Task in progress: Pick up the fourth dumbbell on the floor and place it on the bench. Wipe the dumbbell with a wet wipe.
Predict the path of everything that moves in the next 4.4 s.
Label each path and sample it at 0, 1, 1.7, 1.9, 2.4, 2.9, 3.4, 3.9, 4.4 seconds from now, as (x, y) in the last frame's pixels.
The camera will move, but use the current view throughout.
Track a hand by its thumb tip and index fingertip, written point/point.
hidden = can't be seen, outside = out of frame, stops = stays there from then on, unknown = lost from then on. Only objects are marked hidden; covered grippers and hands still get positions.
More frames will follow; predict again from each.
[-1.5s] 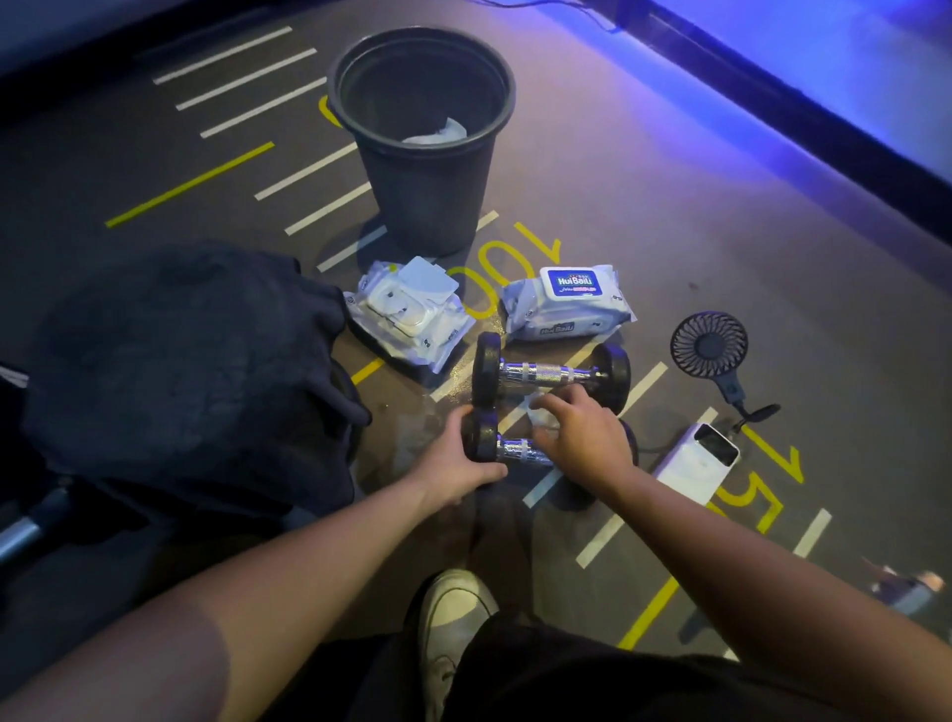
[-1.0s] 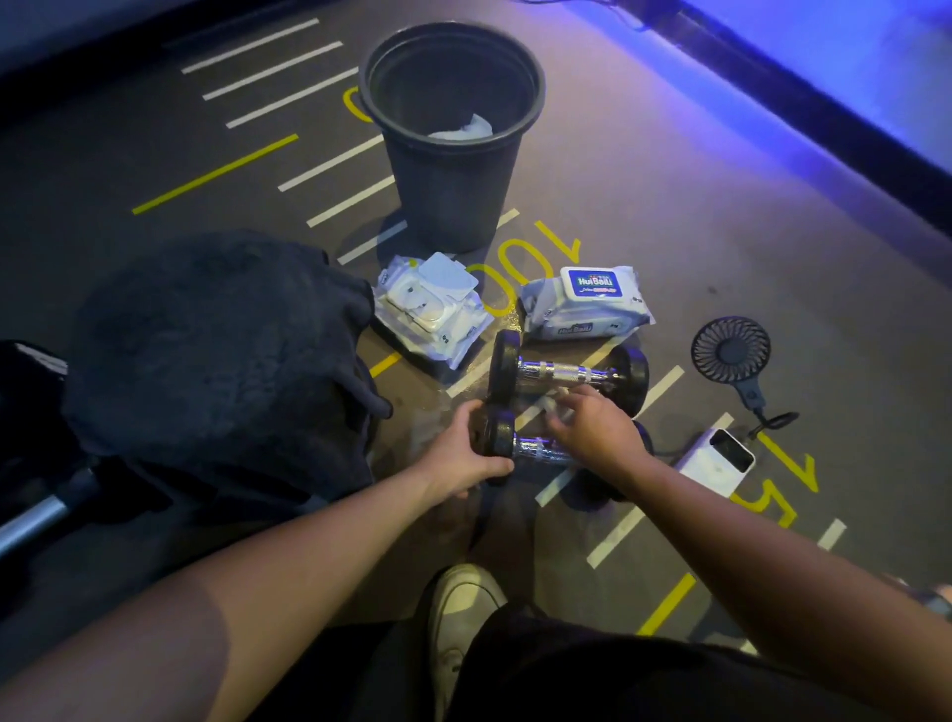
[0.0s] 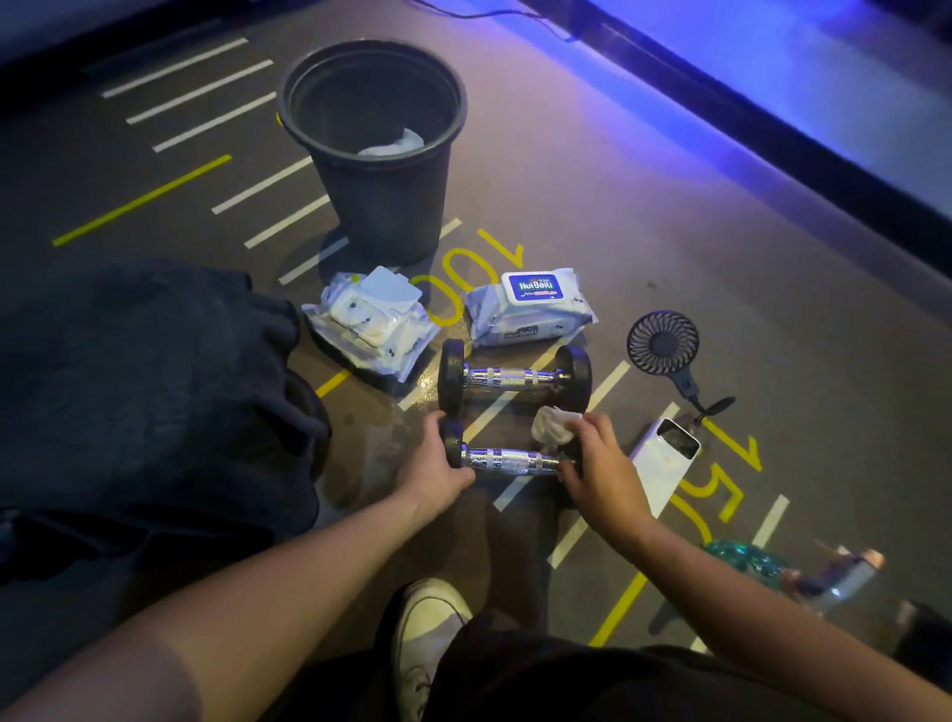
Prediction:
small black dumbbell with chrome handle: (513, 462) outside outside outside outside outside outside outside outside
white wet wipe: (553, 427) outside outside outside (41, 186) (40, 170) (54, 171) outside outside
left hand: (472, 476)/(447, 417) outside outside outside outside outside outside outside outside
right hand: (565, 463)/(560, 420) outside (22, 268)/(5, 174) (9, 274)/outside (71, 266)/(83, 170) (51, 270)/(91, 206) (94, 280)/(86, 157) outside outside

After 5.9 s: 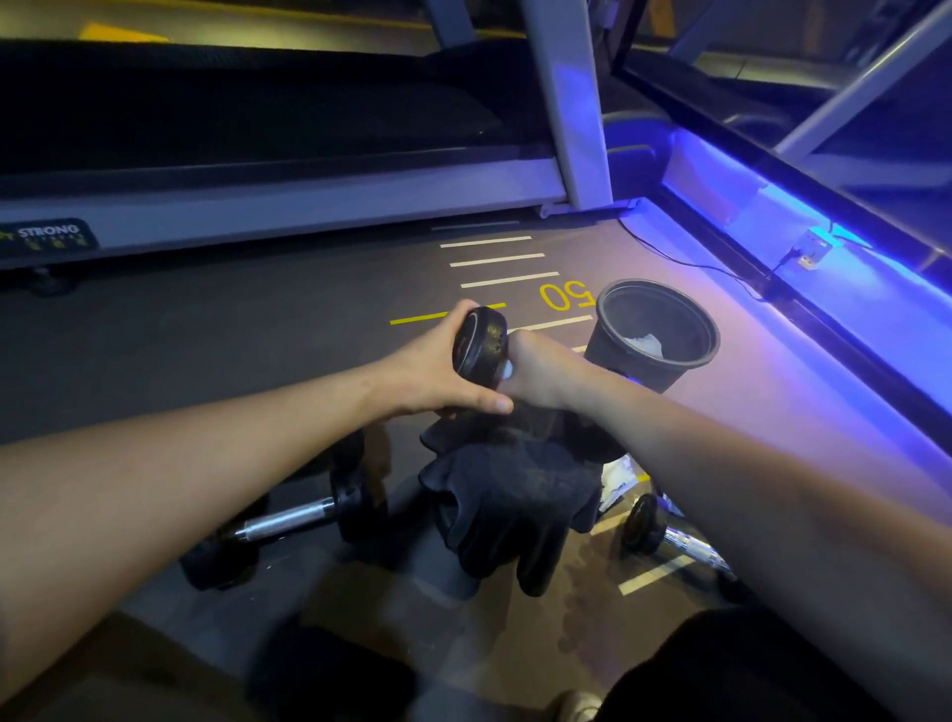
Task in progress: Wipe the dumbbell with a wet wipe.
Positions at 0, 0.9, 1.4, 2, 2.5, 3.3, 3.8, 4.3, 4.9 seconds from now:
small black dumbbell with chrome handle: (513, 372) (543, 374) (548, 373) (539, 375) (539, 376) (539, 390) (543, 380) (544, 377) (548, 389)
white wet wipe: (507, 369) hidden hidden (516, 365) (508, 365) (514, 387) (510, 375) (508, 384) (525, 389)
left hand: (514, 412)/(493, 329) (509, 400)/(496, 327) (530, 400)/(505, 310) (508, 394)/(493, 325) (505, 398)/(490, 335) (515, 401)/(491, 315) (518, 407)/(499, 330) (507, 406)/(497, 340) (512, 413)/(503, 327)
right hand: (489, 393)/(501, 384) (508, 377)/(503, 357) (513, 372)/(512, 357) (491, 385)/(507, 376) (491, 377)/(489, 363) (497, 411)/(506, 381) (498, 401)/(512, 390) (505, 391)/(517, 366) (523, 399)/(534, 374)

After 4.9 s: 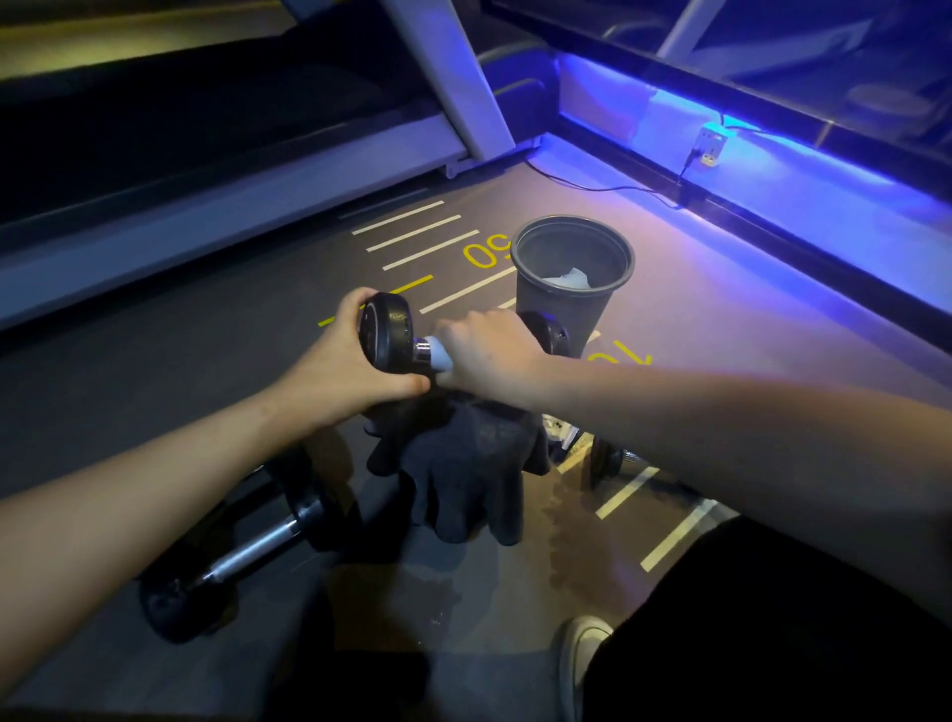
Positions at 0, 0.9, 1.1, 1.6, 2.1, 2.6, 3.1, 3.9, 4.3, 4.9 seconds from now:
small black dumbbell with chrome handle: (454, 348) (470, 352) (465, 354) (468, 353) (470, 350) (485, 352) (490, 350) (494, 350) (480, 348) (480, 343)
white wet wipe: (439, 354) (468, 349) (465, 351) (488, 361) (489, 351) (522, 366) (528, 360) (519, 374) (508, 368) (497, 371)
left hand: (423, 382)/(392, 299) (444, 380)/(403, 283) (437, 383)/(396, 288) (451, 375)/(399, 274) (450, 365)/(398, 268) (466, 369)/(412, 264) (487, 369)/(419, 255) (488, 366)/(421, 264) (479, 341)/(398, 264) (482, 348)/(411, 259)
right hand: (438, 365)/(445, 338) (489, 381)/(489, 381) (467, 374)/(486, 357) (475, 401)/(474, 327) (472, 380)/(487, 348) (519, 397)/(504, 353) (520, 386)/(510, 364) (512, 386)/(521, 373) (500, 370)/(519, 355) (492, 368)/(521, 352)

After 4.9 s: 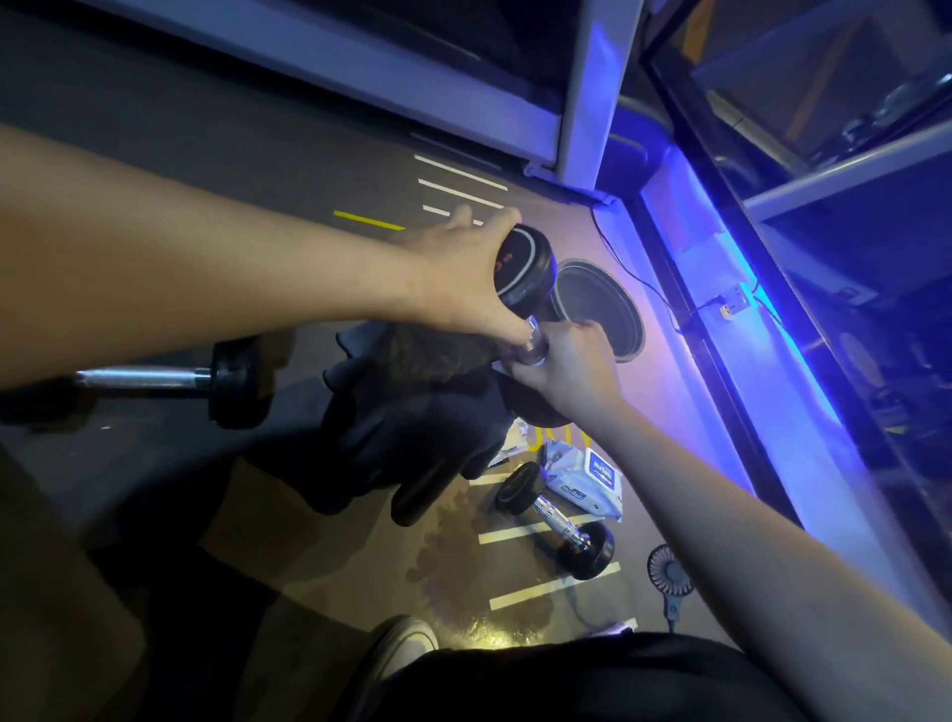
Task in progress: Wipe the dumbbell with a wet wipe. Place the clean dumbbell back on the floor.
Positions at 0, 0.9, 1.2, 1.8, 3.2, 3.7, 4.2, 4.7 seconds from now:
small black dumbbell with chrome handle: (530, 333) (524, 326) (520, 334) (522, 342) (456, 274) (232, 238) (109, 386) (111, 453)
white wet wipe: (506, 366) (499, 379) (514, 392) (562, 386) (534, 311) (342, 273) (216, 393) (200, 437)
left hand: (535, 339)/(516, 219) (518, 335)/(504, 215) (505, 337)/(494, 219) (500, 332)/(483, 219) (392, 256)/(404, 182) (140, 224)/(149, 125) (8, 408)/(24, 309) (26, 479)/outside
right hand: (502, 360)/(540, 364) (485, 337)/(516, 332) (498, 356)/(517, 342) (563, 366)/(561, 344) (524, 314)/(523, 316) (331, 271)/(345, 273) (194, 401)/(216, 371) (187, 462)/(220, 416)

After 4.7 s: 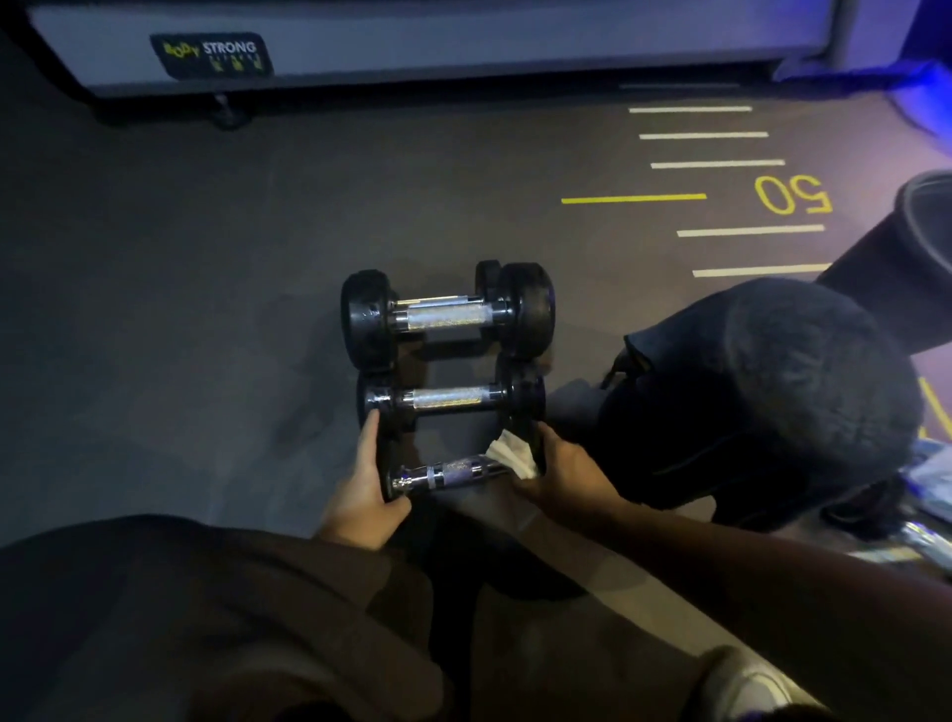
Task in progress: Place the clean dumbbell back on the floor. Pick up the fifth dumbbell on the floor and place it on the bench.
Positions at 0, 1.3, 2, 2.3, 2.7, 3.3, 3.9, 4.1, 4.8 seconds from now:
small black dumbbell with chrome handle: (454, 473) (455, 485) (477, 495) stops
small black dumbbell with chrome handle: (925, 539) (925, 539) (925, 539) (925, 539) (925, 539) (924, 546) (886, 541) (881, 544) outside
white wet wipe: (512, 454) (526, 475) (781, 384) outside outside outside outside outside outside
left hand: (402, 495)/(374, 403) (389, 479)/(382, 441) (570, 285)/(596, 194) (904, 316)/outside outside outside (916, 541)/(909, 463) (906, 531)/(898, 465) outside
right hand: (508, 480)/(521, 432) (524, 482)/(537, 454) (808, 389)/(780, 332) outside outside outside outside outside outside

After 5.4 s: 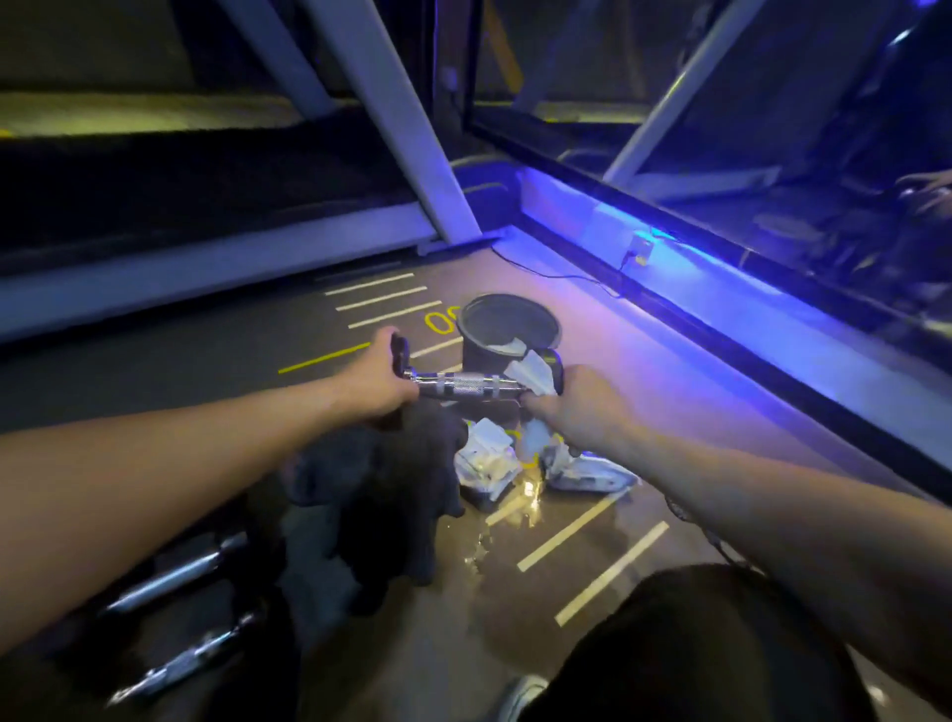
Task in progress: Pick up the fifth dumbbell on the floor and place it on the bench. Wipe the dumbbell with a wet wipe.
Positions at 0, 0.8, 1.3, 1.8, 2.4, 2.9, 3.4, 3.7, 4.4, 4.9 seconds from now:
small black dumbbell with chrome handle: (470, 386) (387, 402) (386, 405) (385, 404) (383, 406) (377, 406) (385, 395) stops
white wet wipe: (533, 387) (447, 407) (450, 396) (410, 382) (387, 386) (376, 387) (344, 399) (345, 409) (345, 419) (342, 407)
left hand: (412, 390)/(405, 341) (340, 407)/(329, 363) (343, 428)/(329, 363) (342, 423)/(328, 362) (342, 425)/(328, 366) (342, 427)/(328, 363) (341, 429)/(327, 359) (341, 428)/(327, 359) (341, 427)/(329, 360) (335, 437)/(326, 358)
right hand: (528, 399)/(542, 411) (432, 413)/(468, 425) (448, 388)/(465, 375) (411, 369)/(418, 390) (388, 376)/(384, 335) (377, 354)/(358, 333) (341, 401)/(334, 363) (331, 407)/(338, 363) (338, 422)/(350, 393) (334, 426)/(347, 402)

